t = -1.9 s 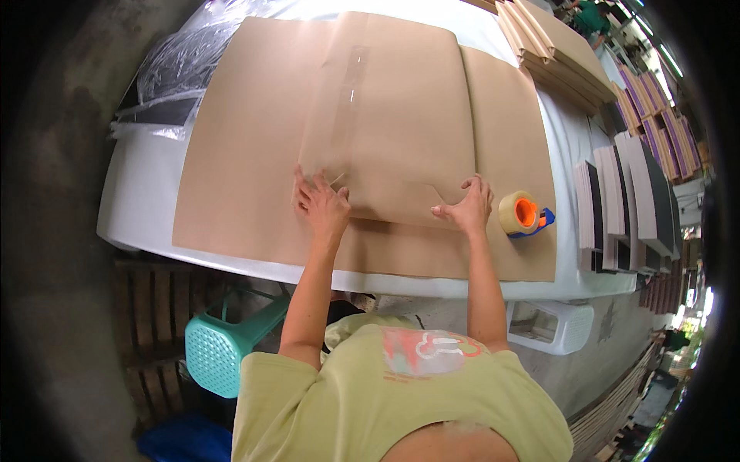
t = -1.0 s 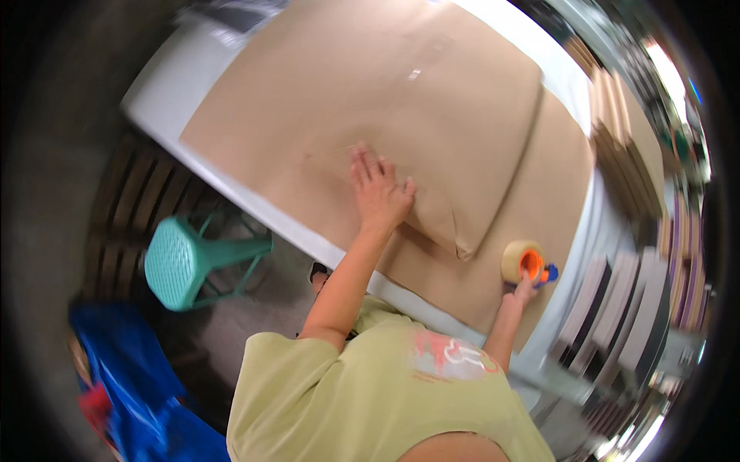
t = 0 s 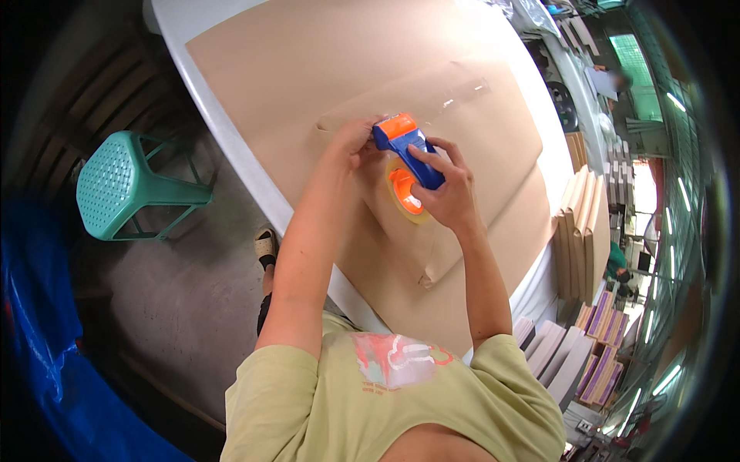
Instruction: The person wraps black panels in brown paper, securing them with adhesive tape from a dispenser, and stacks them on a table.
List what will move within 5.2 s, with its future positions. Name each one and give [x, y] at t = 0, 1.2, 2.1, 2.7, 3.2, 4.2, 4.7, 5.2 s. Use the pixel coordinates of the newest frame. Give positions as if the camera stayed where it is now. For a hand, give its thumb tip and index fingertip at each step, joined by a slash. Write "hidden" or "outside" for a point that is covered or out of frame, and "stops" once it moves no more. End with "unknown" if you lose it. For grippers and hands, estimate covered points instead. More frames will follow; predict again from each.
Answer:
blue and orange tape dispenser: [408, 167] [426, 205] [498, 281] [474, 327] stops
left hand: [382, 108]/[393, 125] [372, 128]/[374, 110] outside [288, 247]/[269, 242] [282, 182]/[259, 180] [408, 454]/[497, 426] [459, 423]/[514, 374] [385, 89]/[371, 87]
right hand: [421, 185]/[415, 151] [434, 206]/[428, 183] [485, 276]/[486, 274] [492, 327]/[483, 319] [495, 298]/[500, 282] [471, 443]/[494, 404] [334, 399]/[359, 382] [441, 271]/[447, 255]

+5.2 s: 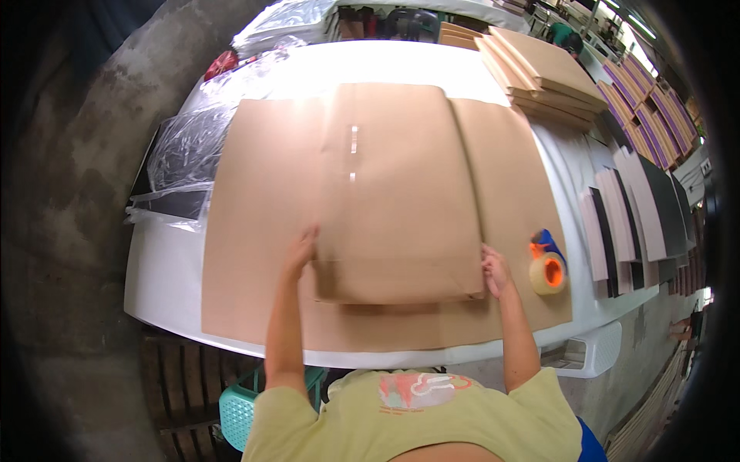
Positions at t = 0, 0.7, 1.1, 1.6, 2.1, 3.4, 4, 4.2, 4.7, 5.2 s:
brown paper-wrapped panel package: [399, 199] [312, 207] [340, 222] [379, 214] [371, 210] [369, 212] [366, 205] [366, 205] [362, 202] [377, 196]
left hand: [315, 224]/[310, 226] [320, 204]/[301, 161] [260, 231]/[263, 222] [284, 245]/[285, 227] [292, 248]/[280, 206] [286, 248]/[293, 253] [314, 324]/[305, 299] [324, 214]/[315, 187] [313, 251]/[325, 221] [364, 261]/[369, 219]
right hand: [487, 262]/[480, 245] [313, 209]/[320, 197] [416, 207]/[442, 199] [488, 249]/[472, 236] [454, 264]/[471, 231] [460, 256]/[463, 260] [454, 268]/[472, 251] [373, 206]/[384, 175] [379, 265]/[370, 228] [433, 267]/[431, 228]

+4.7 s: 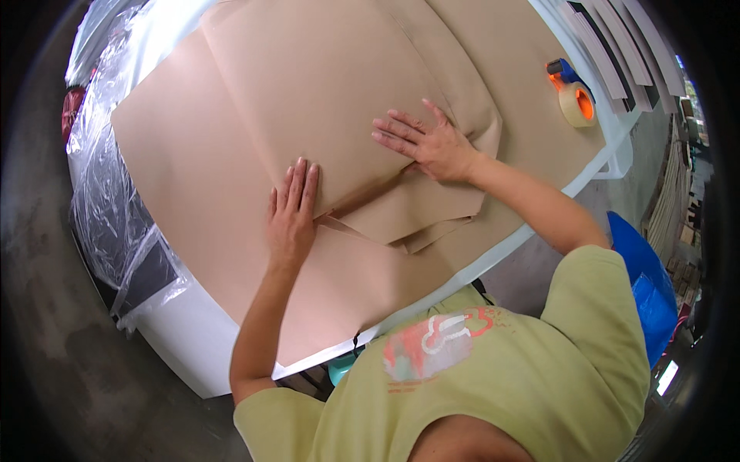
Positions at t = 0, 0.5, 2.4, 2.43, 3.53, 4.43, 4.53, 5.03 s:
brown paper-wrapped panel package: [347, 110] [366, 92] [367, 65] [367, 65] [338, 70] [372, 47] [354, 47] [324, 78]
blue and orange tape dispenser: [572, 96] [572, 96] [572, 96] [572, 96] [572, 96] [572, 96] [572, 96] [557, 102]
left hand: [327, 205]/[316, 163] [396, 178]/[371, 125] [389, 155]/[379, 115] [389, 153]/[379, 115] [343, 153]/[326, 147] [360, 133]/[315, 141] [326, 141]/[285, 153] [286, 153]/[255, 163]
right hand: [409, 168]/[378, 135] [473, 142]/[448, 97] [450, 158]/[433, 135] [447, 152]/[432, 131] [435, 116]/[444, 109] [460, 92]/[447, 64] [450, 146]/[450, 89] [571, 109]/[562, 83]

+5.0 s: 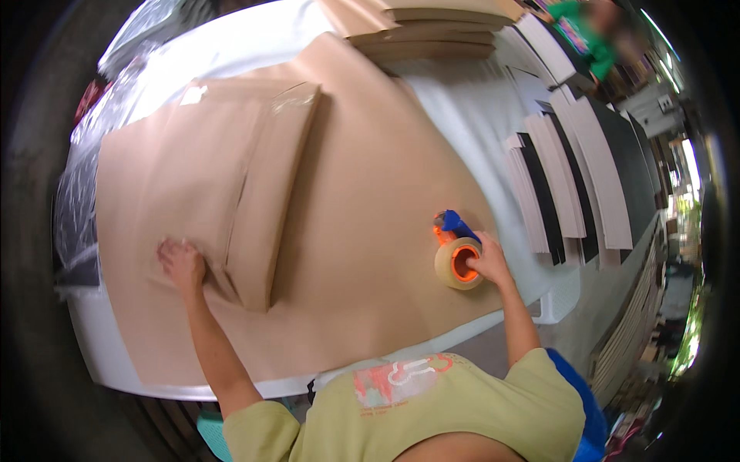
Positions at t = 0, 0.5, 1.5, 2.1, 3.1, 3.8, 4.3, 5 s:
brown paper-wrapped panel package: [231, 191] [114, 280] [82, 303] [83, 294] [162, 216] [37, 332] [69, 270] hidden
blue and orange tape dispenser: [458, 253] [156, 245] [182, 272] [187, 266] [402, 264] [409, 267] stops
left hand: [185, 242]/[166, 239] [186, 240]/[180, 225] [165, 231]/[139, 222] [173, 231]/[149, 211] [148, 233]/[146, 219] [78, 265]/[107, 233] [111, 226]/[107, 210] unknown
right hand: [471, 262]/[471, 232] [180, 242]/[157, 203] [208, 274]/[187, 252] [201, 267]/[193, 251] [434, 253]/[432, 230] [369, 248]/[341, 201] [292, 165]/[317, 131] [467, 84]/[442, 75]

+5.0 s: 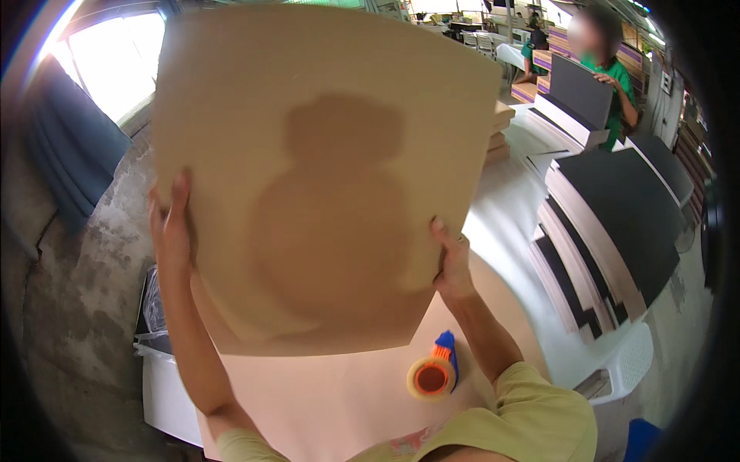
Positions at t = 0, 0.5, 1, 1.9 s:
brown paper-wrapped panel package: [324, 173] [418, 113] [424, 113] [205, 238]
left hand: [180, 173]/[176, 168] [298, 128]/[298, 96] [264, 361]/[239, 354] [167, 362]/[179, 364]
right hand: [433, 219]/[425, 213] [453, 118]/[459, 128] [453, 120]/[461, 134] [208, 334]/[209, 324]

